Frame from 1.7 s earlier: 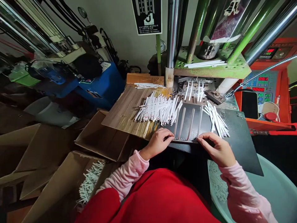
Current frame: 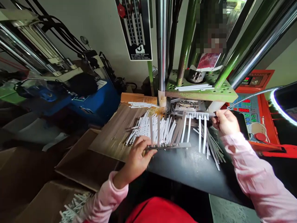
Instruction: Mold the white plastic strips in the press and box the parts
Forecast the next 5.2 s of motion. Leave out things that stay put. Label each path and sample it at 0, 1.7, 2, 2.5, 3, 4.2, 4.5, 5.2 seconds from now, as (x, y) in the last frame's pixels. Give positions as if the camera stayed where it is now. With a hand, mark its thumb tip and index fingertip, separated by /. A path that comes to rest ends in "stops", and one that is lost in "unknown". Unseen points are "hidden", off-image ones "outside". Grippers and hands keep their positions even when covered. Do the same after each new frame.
slotted metal fixture bar: (169, 147) (186, 101) (185, 103) (185, 109) (185, 117) (185, 117) hidden hidden
slotted metal fixture bar: (197, 114) (181, 162) (181, 162) (181, 162) (181, 162) (181, 162) (183, 162) (182, 166)
set of four white plastic strips: (195, 133) (184, 184) (184, 184) (184, 184) (184, 184) (184, 184) (187, 187) (194, 151)
set of four white plastic strips: (166, 130) (185, 113) (185, 115) stops
left hand: (154, 149)/(154, 147) (180, 101)/(181, 98) (174, 110)/(186, 106) (174, 111)/(185, 104) (149, 173)/(152, 151) (149, 170)/(154, 152) (164, 165)/(166, 161) (196, 170)/(194, 167)
right hand: (216, 114)/(215, 120) (195, 102)/(193, 102) (191, 109)/(187, 106) (196, 110)/(193, 105) (231, 195)/(229, 174) (230, 196)/(227, 175) (206, 178)/(199, 166) (182, 170)/(183, 168)

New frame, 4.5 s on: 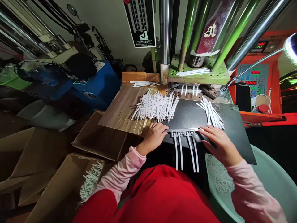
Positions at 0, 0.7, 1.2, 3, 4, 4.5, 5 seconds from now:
slotted metal fixture bar: (183, 130) (183, 133) (183, 134) (176, 139) stops
bunch of white plastic strips: (168, 107) (168, 107) (168, 107) (167, 105) (175, 109) (175, 109) (172, 108)
set of four white plastic strips: (187, 152) (194, 122) (200, 97) hidden hidden hidden hidden
left hand: (166, 133)/(168, 130) (195, 133)/(194, 132) (212, 95)/(211, 105) (164, 116)/(161, 114) (157, 108)/(154, 102) (169, 104)/(167, 105) (168, 117)/(165, 119)
right hand: (204, 140)/(198, 132) (182, 136)/(183, 135) (182, 136)/(183, 135) (227, 135)/(224, 123) (212, 119)/(209, 116) (212, 121)/(209, 119) (182, 123)/(183, 124)

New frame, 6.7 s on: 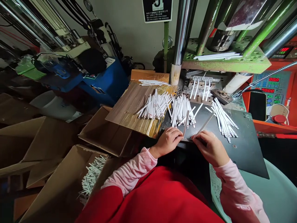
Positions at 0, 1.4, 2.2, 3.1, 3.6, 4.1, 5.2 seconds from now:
slotted metal fixture bar: (200, 79) (200, 79) (200, 79) (200, 79) (206, 77) (212, 76) (198, 135)
slotted metal fixture bar: (186, 140) (189, 139) (189, 140) (193, 141) (188, 130) (182, 116) (202, 90)
set of four white plastic strips: (200, 90) (200, 90) (200, 90) (200, 90) (201, 94) (201, 96) (195, 160)
set of four white plastic strips: hidden hidden (193, 123) (192, 125) (194, 121) (181, 102) (204, 107)
left hand: (184, 137)/(183, 138) (178, 127)/(175, 128) (181, 134)/(180, 131) (180, 140)/(179, 137) (174, 130)/(176, 127) (166, 118)/(167, 116) (190, 95)/(192, 90)
right hand: (192, 138)/(193, 141) (192, 122)/(196, 122) (200, 138)/(201, 142) (229, 103)/(227, 101) unknown

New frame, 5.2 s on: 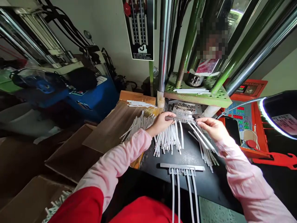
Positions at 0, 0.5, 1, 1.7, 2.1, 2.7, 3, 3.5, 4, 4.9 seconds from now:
slotted metal fixture bar: (182, 167) (182, 167) (182, 167) (182, 167) (182, 167) (182, 167) (182, 167) (185, 168) (180, 175) (177, 173)
slotted metal fixture bar: (183, 119) (185, 106) hidden hidden (185, 105) (185, 105) hidden hidden hidden hidden
set of four white plastic strips: (185, 196) (185, 196) (185, 196) (185, 196) (185, 196) (185, 196) (185, 196) (188, 194) (181, 150) (191, 135)
set of four white plastic strips: (188, 134) (184, 114) (183, 116) (184, 118) stops
right hand: (196, 122)/(195, 122) (190, 104)/(190, 100) (190, 109)/(187, 107) (205, 135)/(200, 123) (219, 198)/(218, 177) (222, 197)/(219, 176) (221, 196)/(219, 175) (209, 185)/(201, 170) (181, 176)/(180, 174) (180, 173)/(180, 170)

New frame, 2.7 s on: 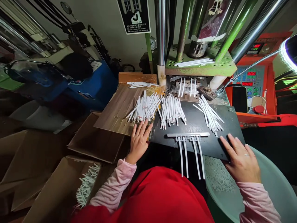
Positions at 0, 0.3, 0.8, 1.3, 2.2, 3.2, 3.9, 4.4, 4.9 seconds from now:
slotted metal fixture bar: (188, 134) (188, 134) (189, 135) (185, 140) (182, 138) (182, 139) (175, 143) stops
set of four white plastic strips: (192, 159) (192, 159) (192, 158) (185, 124) (195, 107) hidden hidden hidden hidden
left hand: (143, 139)/(152, 124) (144, 139)/(152, 124) (170, 140)/(175, 133) (185, 144)/(186, 133) (205, 102)/(204, 109) (180, 133)/(177, 123) (162, 126)/(160, 127) (159, 128)/(159, 130) (172, 137)/(171, 138)
right hand: (223, 155)/(222, 138) (222, 154)/(221, 138) (211, 145)/(204, 135) (186, 142)/(185, 141) (185, 139)/(185, 137) (196, 139)/(193, 135) unknown

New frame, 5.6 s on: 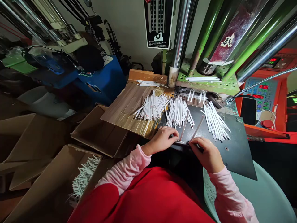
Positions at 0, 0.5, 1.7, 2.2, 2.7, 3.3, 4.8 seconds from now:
slotted metal fixture bar: (183, 144) (185, 144) (185, 144) (189, 144) (184, 143) (183, 143) (183, 134)
set of four white plastic strips: hidden hidden hidden hidden (193, 127) (192, 128) (180, 119)
left hand: (177, 137)/(177, 139) (168, 127)/(166, 129) (172, 137)/(172, 139) (175, 139)/(175, 140) (176, 142)/(175, 139) (175, 142)/(175, 140) (168, 131)/(170, 131)
right hand: (190, 143)/(190, 146) (196, 129)/(198, 131) (181, 117)/(180, 118) (231, 135)/(232, 129) (199, 139)/(196, 142) (195, 141)/(195, 144) unknown

